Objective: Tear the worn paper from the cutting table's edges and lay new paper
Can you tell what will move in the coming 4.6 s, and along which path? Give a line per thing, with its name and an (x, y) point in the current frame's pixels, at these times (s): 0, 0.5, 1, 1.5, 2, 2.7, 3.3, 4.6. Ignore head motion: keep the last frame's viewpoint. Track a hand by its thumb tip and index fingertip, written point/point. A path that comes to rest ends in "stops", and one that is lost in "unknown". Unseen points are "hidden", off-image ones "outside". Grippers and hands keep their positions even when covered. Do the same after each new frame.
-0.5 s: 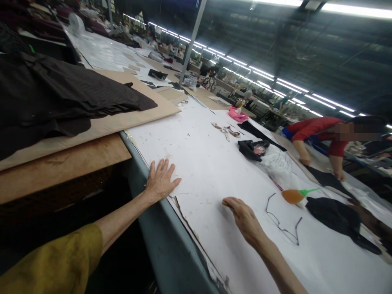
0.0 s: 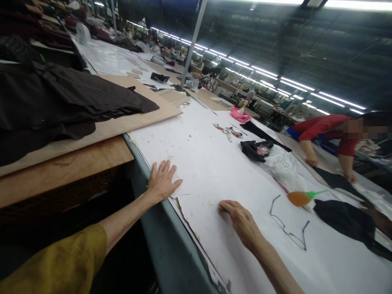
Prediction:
small tan rubbing block: (222, 208) (221, 208) (214, 195) (211, 190) (210, 186) (212, 189) (211, 188) (205, 200)
right hand: (230, 211)/(218, 208) (231, 213)/(217, 205) (225, 203)/(211, 195) (220, 196)/(207, 188) (219, 189)/(208, 184) (220, 194)/(208, 188) (222, 195)/(209, 188) (215, 207)/(204, 196)

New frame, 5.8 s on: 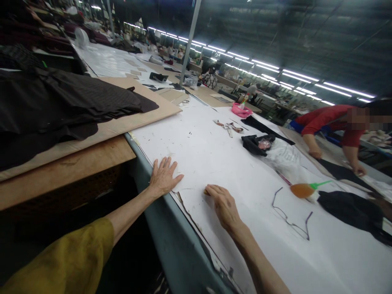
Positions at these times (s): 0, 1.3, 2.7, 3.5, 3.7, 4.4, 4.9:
small tan rubbing block: (206, 192) (211, 202) (209, 200) (213, 199) (209, 206) (210, 204) (209, 197)
right hand: (218, 200)/(205, 195) (218, 207)/(210, 196) (215, 210)/(206, 200) (219, 205)/(210, 201) (215, 213)/(205, 210) (220, 212)/(207, 200) (219, 205)/(206, 194)

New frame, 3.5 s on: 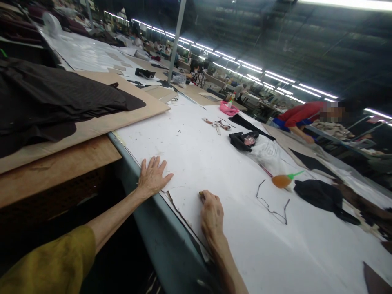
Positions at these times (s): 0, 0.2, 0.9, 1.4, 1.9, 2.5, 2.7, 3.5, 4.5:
small tan rubbing block: (202, 195) (199, 203) (199, 201) (198, 194) (202, 187) (190, 181) (181, 166) (185, 192) (162, 188)
left hand: (171, 174)/(166, 163) (171, 174)/(165, 163) (171, 174)/(166, 163) (171, 174)/(165, 163) (170, 175)/(165, 163) (162, 170)/(163, 165) (160, 169)/(162, 166) (146, 162)/(152, 159) (140, 156)/(138, 150)
right hand: (208, 201)/(199, 197) (204, 209)/(195, 206) (209, 207)/(197, 197) (207, 201)/(195, 191) (208, 195)/(199, 188) (196, 186)/(187, 182) (184, 171)/(180, 170) (184, 197)/(182, 190) (164, 191)/(158, 191)

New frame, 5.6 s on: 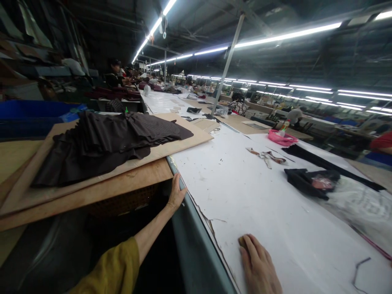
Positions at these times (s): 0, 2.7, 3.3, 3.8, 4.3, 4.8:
small tan rubbing block: (243, 241) hidden (245, 240) (252, 249) (252, 249) hidden
worn white paper sheet: (263, 212) (258, 204) (267, 215) (266, 214) (266, 213) (268, 220)
left hand: (185, 189)/(180, 174) (183, 180)/(182, 174) (199, 197)/(203, 190) (206, 196)/(205, 196) (208, 195)/(205, 194) (203, 200)/(207, 191)

